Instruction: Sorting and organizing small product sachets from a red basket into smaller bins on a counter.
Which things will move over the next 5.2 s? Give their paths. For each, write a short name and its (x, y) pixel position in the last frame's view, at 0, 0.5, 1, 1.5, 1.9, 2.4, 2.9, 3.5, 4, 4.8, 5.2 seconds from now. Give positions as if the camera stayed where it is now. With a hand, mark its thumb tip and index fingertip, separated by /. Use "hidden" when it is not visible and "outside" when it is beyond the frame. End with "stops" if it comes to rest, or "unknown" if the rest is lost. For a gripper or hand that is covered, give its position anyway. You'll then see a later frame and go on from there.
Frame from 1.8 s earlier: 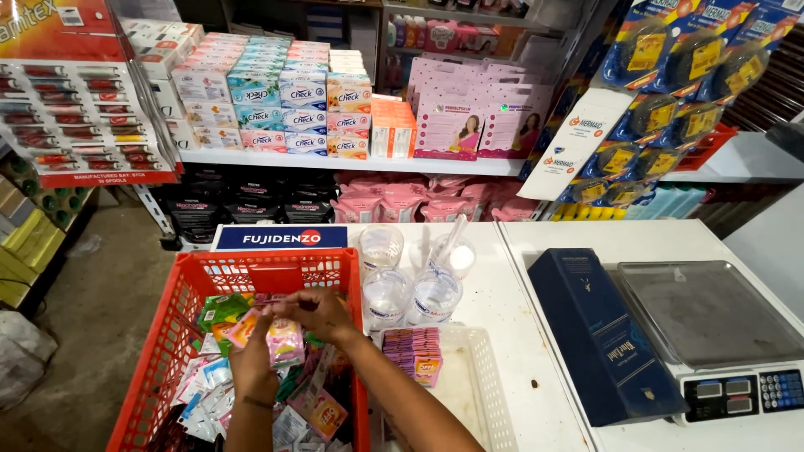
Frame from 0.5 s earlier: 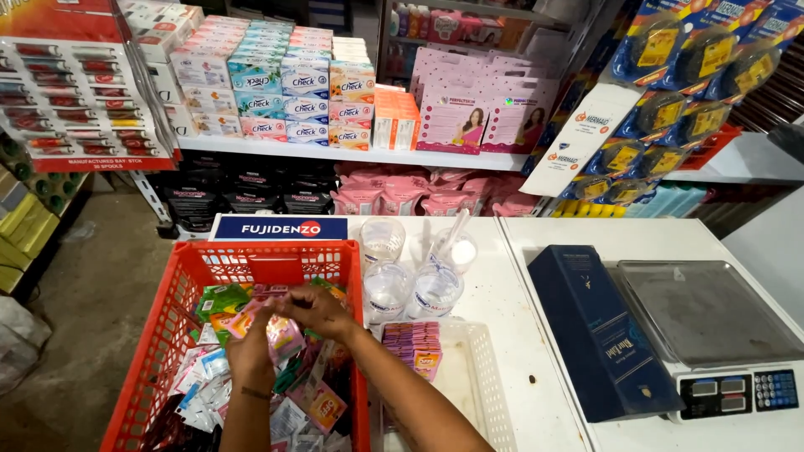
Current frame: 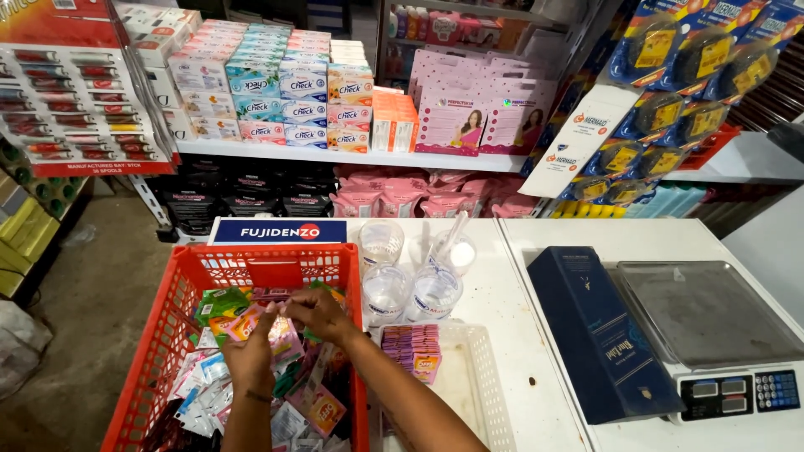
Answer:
bunch of pink OFF! sachets: (264, 330) (253, 329) (229, 337) (221, 337) (240, 310) (329, 321) (373, 354) (373, 358) (395, 362) (390, 353) (397, 355)
pink OFF! sachet: hidden hidden (269, 300) (243, 281) (266, 306) (412, 319) (442, 377) (434, 372) (437, 369) hidden hidden
left hand: (271, 309)/(261, 305) (236, 312)/(234, 309) (200, 331)/(215, 310) (189, 324)/(206, 320) (239, 304)/(248, 290) (327, 312)/(340, 302) (379, 342)/(388, 332) (380, 345)/(390, 338) (398, 361)/(401, 345) (392, 351)/(399, 347) (400, 359)/(406, 346)
right hand: (282, 308)/(292, 321) (281, 297)/(283, 309) (277, 311)/(278, 301) (265, 291)/(268, 291) (263, 317)/(272, 316) (417, 327)/(412, 314) (467, 386)/(456, 377) (433, 395)/(460, 389) (455, 391)/(474, 380) (455, 385)/(457, 385) (443, 385)/(456, 390)

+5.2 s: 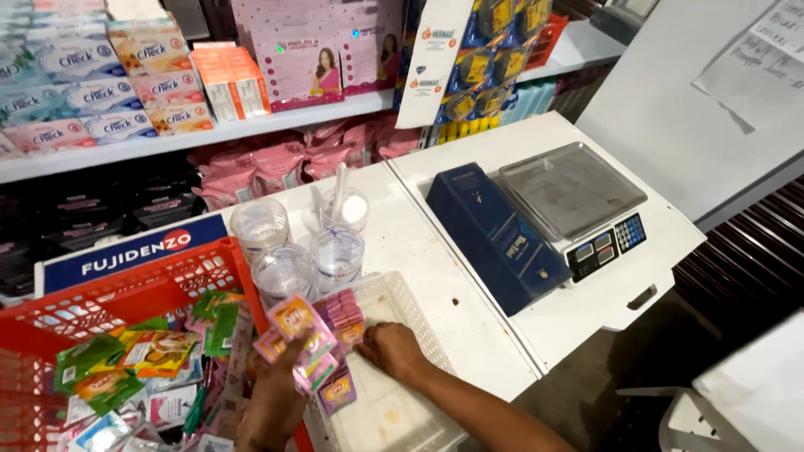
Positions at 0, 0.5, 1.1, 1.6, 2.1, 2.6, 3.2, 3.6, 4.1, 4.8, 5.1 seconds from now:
bunch of pink OFF! sachets: (298, 340) (315, 348) (294, 337) (301, 342) (312, 341) (300, 344) (310, 341) hidden hidden hidden hidden
pink OFF! sachet: (294, 319) (339, 325) (357, 335) (354, 339) hidden hidden hidden hidden hidden hidden hidden
pink OFF! sachet: hidden hidden hidden hidden (351, 328) (355, 344) (353, 345) hidden hidden hidden hidden
left hand: (301, 343)/(306, 327) (335, 349)/(326, 334) (305, 352)/(304, 337) (302, 350)/(310, 341) (328, 358)/(332, 348) (303, 347)/(309, 329) (317, 351)/(318, 331) (326, 356)/(319, 330) (308, 348)/(308, 330) (180, 340)/(183, 325) (68, 381)/(72, 364)
right hand: (358, 347)/(372, 346) (352, 348)/(361, 351) (368, 342)/(375, 342) (359, 355)/(374, 348) (366, 341)/(366, 340) (368, 355)/(371, 352) (367, 357)/(381, 354) (378, 347)/(376, 343) (363, 367)/(378, 363) (330, 344)/(343, 336) (214, 370)/(205, 369)

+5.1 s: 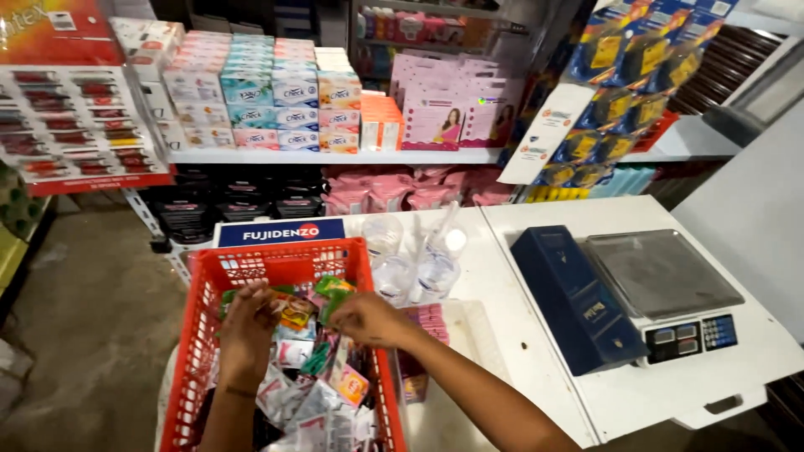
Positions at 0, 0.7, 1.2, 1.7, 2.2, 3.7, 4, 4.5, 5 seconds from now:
small bunch of pink OFF! sachets: hidden hidden (306, 328) (401, 348) (471, 336) (448, 326) (454, 333) (446, 344) (446, 340)
left hand: (255, 297)/(258, 286) (240, 310)/(248, 298) (303, 327)/(320, 317) (397, 361)/(400, 345) (463, 334)/(459, 331) (432, 325)/(432, 318) (441, 336)/(441, 328) (441, 329)/(440, 311) (435, 320)/(434, 309)
right hand: (344, 323)/(337, 321) (327, 358)/(310, 347) (319, 317)/(343, 307) (418, 346)/(408, 311) (476, 348)/(483, 349) (447, 354)/(453, 342) (477, 362)/(474, 332) (460, 359)/(466, 360) (443, 354)/(453, 346)

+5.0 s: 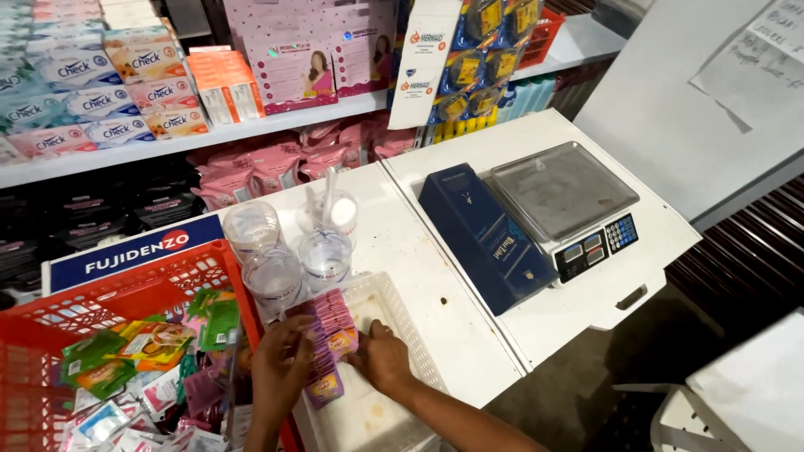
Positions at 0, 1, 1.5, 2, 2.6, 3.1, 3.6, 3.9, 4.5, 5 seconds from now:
handful of pink OFF! sachets: hidden hidden hidden (123, 345) (93, 385) (77, 403) (142, 341) (166, 321) (242, 318) (284, 318)
pink OFF! sachet: hidden hidden hidden hidden hidden hidden hidden hidden (254, 312) (330, 314)
green sachet: (216, 321) (216, 321) (216, 321) (202, 320) (202, 331) (201, 342) (201, 342) hidden hidden hidden
left hand: (310, 335)/(308, 321) (291, 344)/(290, 325) (214, 368)/(206, 364) (110, 369)/(97, 360) (120, 385)/(108, 374) (86, 402)/(76, 402) (135, 363)/(139, 343) (172, 352)/(163, 311) (237, 329)/(252, 300) (280, 325)/(292, 311)
right hand: (341, 360)/(353, 346) (352, 364)/(349, 350) (260, 362)/(249, 349) (210, 316)/(200, 311) (167, 334)/(161, 321) (197, 334)/(196, 326) (169, 304)/(177, 300) (205, 297)/(202, 283) (251, 348)/(280, 334) (343, 317)/(334, 296)

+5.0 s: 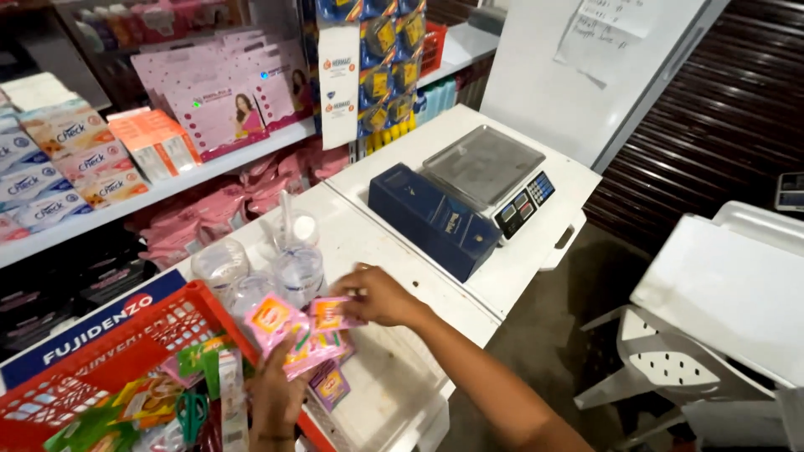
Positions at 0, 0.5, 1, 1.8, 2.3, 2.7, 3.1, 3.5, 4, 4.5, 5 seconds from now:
handful of pink OFF! sachets: (289, 334) (269, 332) (283, 335) (305, 342) (296, 339) (310, 338) (324, 344) (300, 348) (297, 346) (311, 345) (315, 339)
pink OFF! sachet: (333, 313) (351, 334) (353, 340) (358, 341) hidden hidden hidden hidden hidden hidden hidden
pink OFF! sachet: hidden hidden hidden (359, 296) (352, 345) (356, 341) hidden hidden hidden hidden hidden
pink OFF! sachet: hidden hidden hidden hidden hidden hidden (342, 341) (363, 330) (357, 350) (357, 349) hidden
left hand: (287, 340)/(294, 327) (266, 336)/(263, 321) (280, 341)/(275, 328) (303, 354)/(302, 346) (294, 339)/(286, 330) (310, 339)/(300, 329) (330, 347)/(322, 336) (301, 349)/(290, 339) (299, 341)/(288, 333) (313, 345)/(306, 338) (326, 355)/(321, 338)
right hand: (344, 314)/(332, 298) (360, 341)/(370, 336) (363, 356)/(369, 350) (367, 304)/(374, 307) (363, 348)/(367, 345) (359, 358)/(371, 349) (352, 353)/(347, 339) (371, 333)/(371, 334) (368, 364)/(377, 355) (369, 346)/(372, 333) (358, 334)/(356, 328)

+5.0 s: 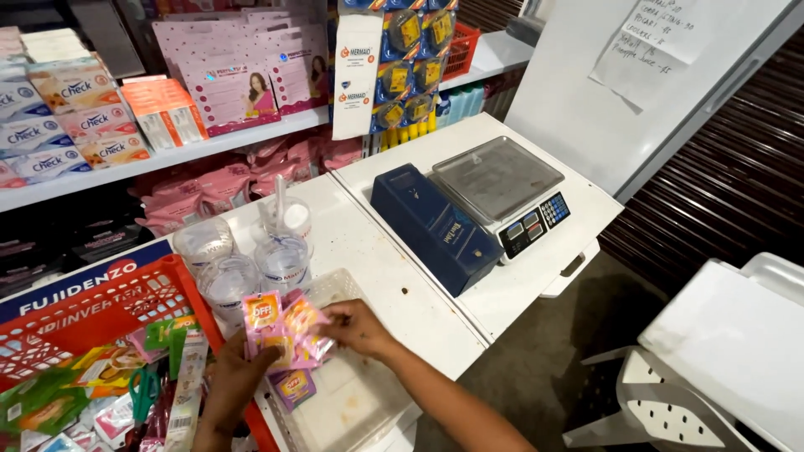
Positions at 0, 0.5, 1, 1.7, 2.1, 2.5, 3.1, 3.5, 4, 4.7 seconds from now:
handful of pink OFF! sachets: (269, 330) (250, 325) (246, 324) (270, 334) (252, 321) (241, 318) (255, 321) (297, 336) (272, 344) (300, 352)
pink OFF! sachet: (305, 323) (318, 341) (315, 346) (318, 356) (318, 356) hidden hidden hidden hidden hidden
pink OFF! sachet: hidden hidden hidden hidden (303, 320) (321, 340) (311, 349) hidden hidden hidden
left hand: (277, 349)/(276, 330) (251, 332)/(244, 320) (249, 328)/(244, 317) (270, 336)/(265, 323) (255, 331)/(263, 324) (234, 324)/(242, 318) (256, 334)/(255, 319) (298, 343)/(303, 334) (254, 329)/(254, 316) (280, 340)/(291, 333)
right hand: (315, 331)/(315, 324) (328, 352)/(336, 346) (321, 371)/(334, 355) (328, 328)/(335, 325) (318, 330)/(324, 327) (338, 355)/(343, 352) (322, 369)/(337, 361) (308, 323)/(308, 324) (339, 347)/(346, 347) (309, 375)/(297, 340)

